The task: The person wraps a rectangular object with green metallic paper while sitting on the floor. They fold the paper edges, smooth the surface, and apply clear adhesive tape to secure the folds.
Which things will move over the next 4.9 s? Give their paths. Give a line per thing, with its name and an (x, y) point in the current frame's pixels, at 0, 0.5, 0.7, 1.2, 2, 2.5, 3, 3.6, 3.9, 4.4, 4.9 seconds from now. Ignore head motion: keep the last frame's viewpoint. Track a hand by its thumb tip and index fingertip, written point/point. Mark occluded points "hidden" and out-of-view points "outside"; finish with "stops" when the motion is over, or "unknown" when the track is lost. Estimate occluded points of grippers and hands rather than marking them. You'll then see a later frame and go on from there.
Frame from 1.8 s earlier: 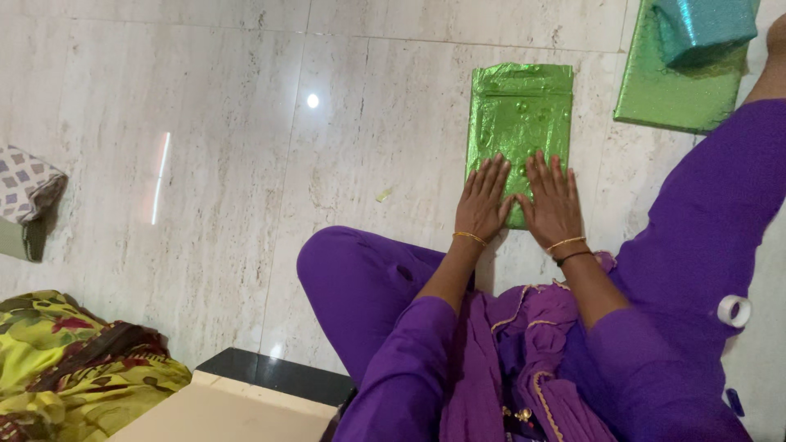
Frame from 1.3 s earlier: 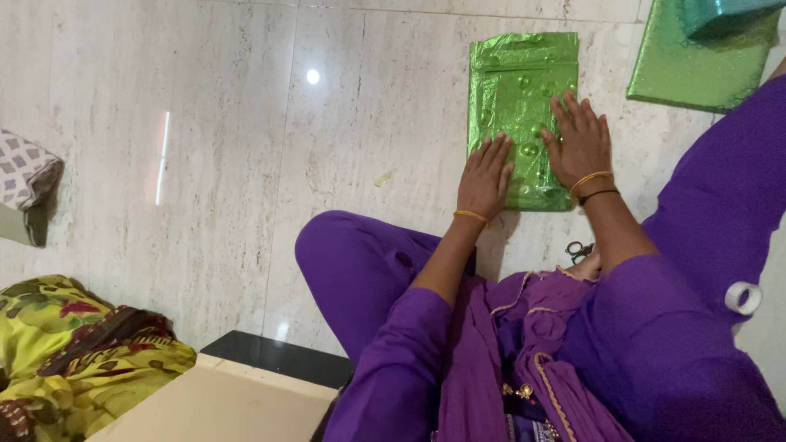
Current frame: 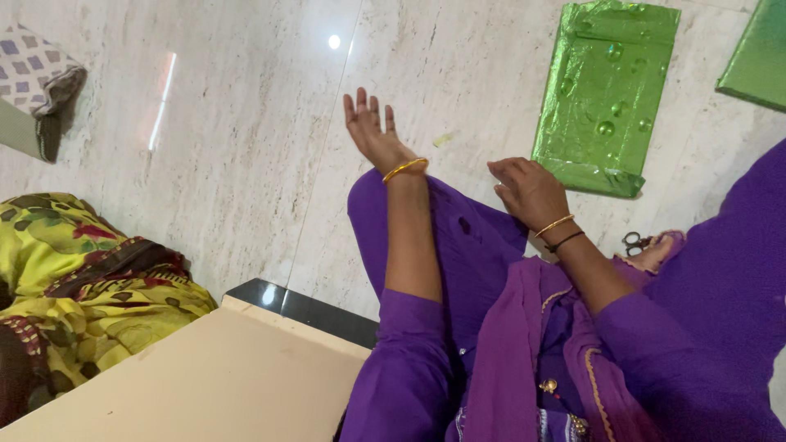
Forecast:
green metallic wrapped package: (604, 106) (604, 106) (604, 106) (604, 106) (575, 125) (578, 132) (583, 129) (589, 130) (587, 135) (586, 135) (583, 155)
left hand: (360, 108)/(347, 95) (345, 116)/(336, 107) (349, 108)/(341, 97) (391, 92)/(376, 82) (533, 79)/(503, 67) (541, 74)/(510, 47) (554, 66)/(516, 27) (560, 71)/(533, 39) (554, 72)/(541, 53) (540, 79)/(546, 65) (544, 110)/(554, 100)
right hand: (495, 186)/(491, 167) (453, 157)/(446, 132) (458, 151)/(464, 136) (543, 110)/(548, 85) (613, 55)/(641, 25) (618, 56)/(631, 48) (635, 49)/(640, 44) (641, 53)/(648, 33) (632, 64)/(640, 34) (646, 74)/(640, 62) (644, 96)/(636, 97)

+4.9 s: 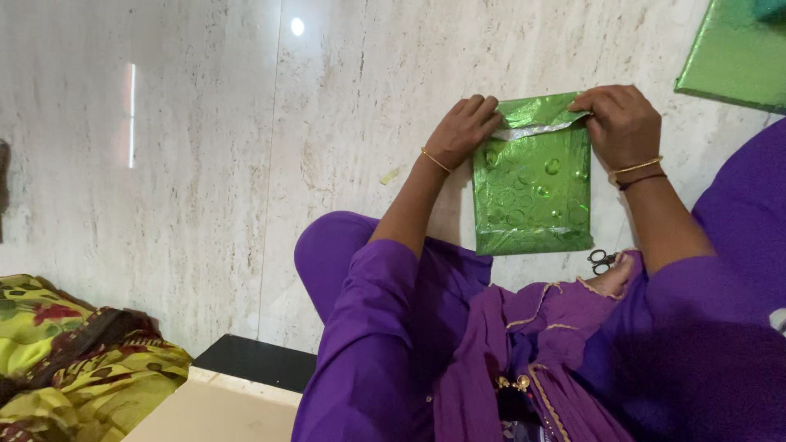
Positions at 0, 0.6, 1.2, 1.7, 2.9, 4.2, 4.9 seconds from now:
green metallic wrapped package: (533, 176) (549, 206) (543, 214) (544, 200) (536, 198) stops
left hand: (489, 129)/(497, 118) (517, 184)/(523, 144) (540, 196)/(547, 156) (531, 166)/(539, 139) (541, 185)/(536, 138) (501, 167)/(493, 134) (530, 187)/(522, 139)
right hand: (590, 108)/(580, 111) (618, 171)/(597, 146) (594, 209)/(593, 171) (593, 191)/(590, 154) (585, 189)/(578, 155) (550, 208)/(553, 159) (550, 207)/(552, 159)

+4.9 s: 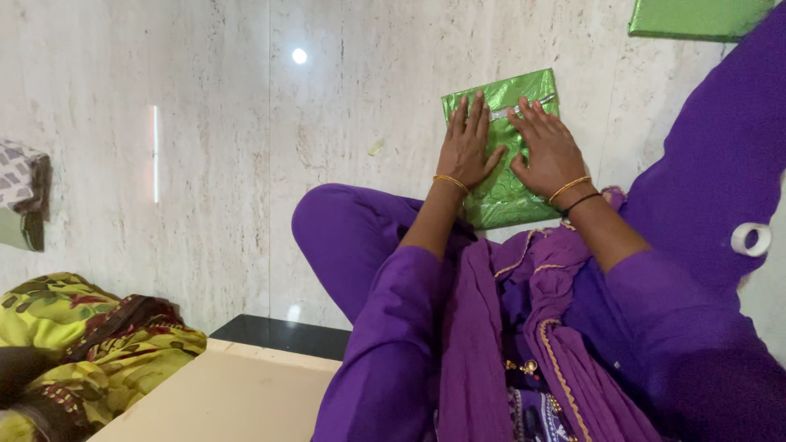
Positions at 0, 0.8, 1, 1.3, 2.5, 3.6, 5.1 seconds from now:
green metallic wrapped package: (506, 151) (502, 150) (503, 138) (500, 120) (507, 113) (504, 113) (500, 123)
piece of clear tape: hidden hidden hidden hidden (379, 144) (445, 115) (498, 68)
left hand: (503, 145)/(487, 101) (506, 151)/(490, 105) (506, 137)/(491, 92) (503, 119)/(486, 77) (504, 110)/(486, 68) (500, 117)/(488, 75) (500, 119)/(496, 80)
right hand: (518, 155)/(512, 109) (508, 148)/(528, 107) (511, 135)/(527, 94) (509, 114)/(519, 75) (375, 144)/(389, 143) (455, 110)/(459, 98) (498, 83)/(503, 48)

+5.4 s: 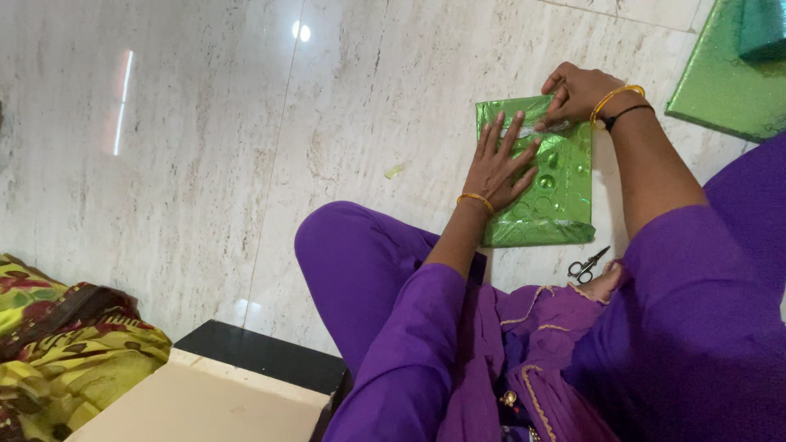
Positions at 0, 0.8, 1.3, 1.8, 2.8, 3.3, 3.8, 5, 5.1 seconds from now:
left hand: (534, 170)/(539, 139) (533, 172)/(539, 142) (536, 173)/(538, 142) (503, 141)/(507, 128) (493, 223)/(497, 157) (491, 216)/(500, 149) (503, 227)/(491, 160) (506, 231)/(498, 165) (503, 231)/(497, 167)
right hand: (539, 130)/(553, 94) (536, 100)/(562, 86) (557, 160)/(538, 133) (553, 188)/(537, 152) (503, 204)/(515, 193) (507, 190)/(517, 181) (546, 253)/(537, 227) (544, 275)/(527, 236) (533, 276)/(521, 233)

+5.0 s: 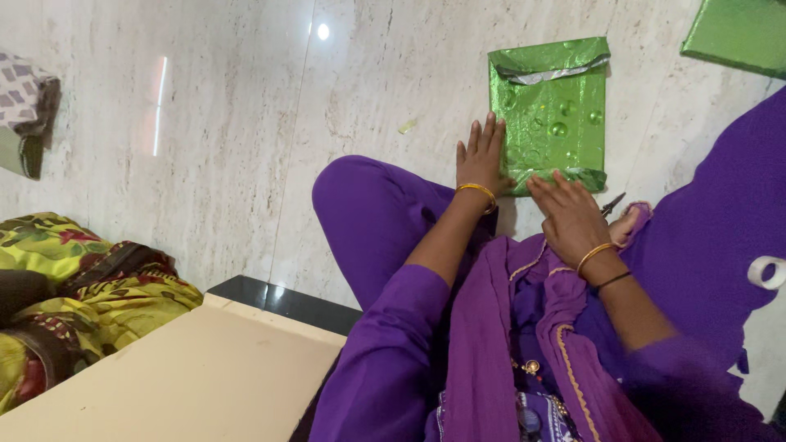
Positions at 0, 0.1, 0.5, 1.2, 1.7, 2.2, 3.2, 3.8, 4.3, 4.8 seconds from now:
left hand: (513, 184)/(499, 118) (510, 184)/(498, 119) (504, 179)/(499, 118) (508, 184)/(499, 119) (505, 184)/(489, 117) (503, 180)/(495, 114) stops
right hand: (548, 217)/(529, 179) (538, 220)/(523, 177) (527, 187)/(516, 149) (519, 164)/(511, 145) (518, 157)/(518, 151) (520, 153)/(518, 145) (502, 149)/(498, 142) (509, 123)/(507, 118) (519, 199)/(512, 173) (513, 179)/(502, 145)

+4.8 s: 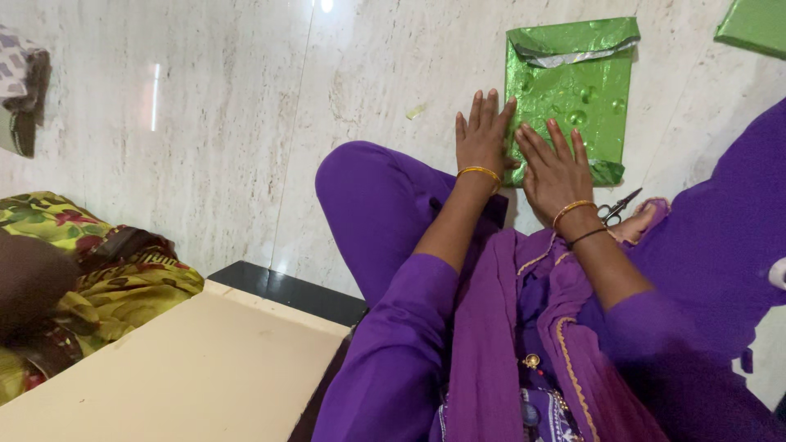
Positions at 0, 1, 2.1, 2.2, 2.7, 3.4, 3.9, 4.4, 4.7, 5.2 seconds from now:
piece of clear tape: hidden hidden hidden hidden (497, 138) (533, 138) (539, 143) (545, 147) (607, 138) (614, 104)
left hand: (512, 165)/(512, 97) (500, 140)/(494, 137) (500, 141)/(494, 139) (499, 137)/(494, 137) (490, 138)/(486, 135) (521, 147)/(522, 129) (522, 148)/(524, 138) (525, 142)/(522, 144) (508, 100)/(514, 100) (540, 26)/outside
right hand: (528, 169)/(519, 132) (513, 198)/(523, 150) (517, 196)/(528, 148) (517, 196)/(526, 148) (519, 186)/(515, 144) (560, 151)/(564, 117) (564, 146)/(561, 136) (573, 146)/(569, 139) (628, 136)/(625, 131) (617, 121)/(617, 114)

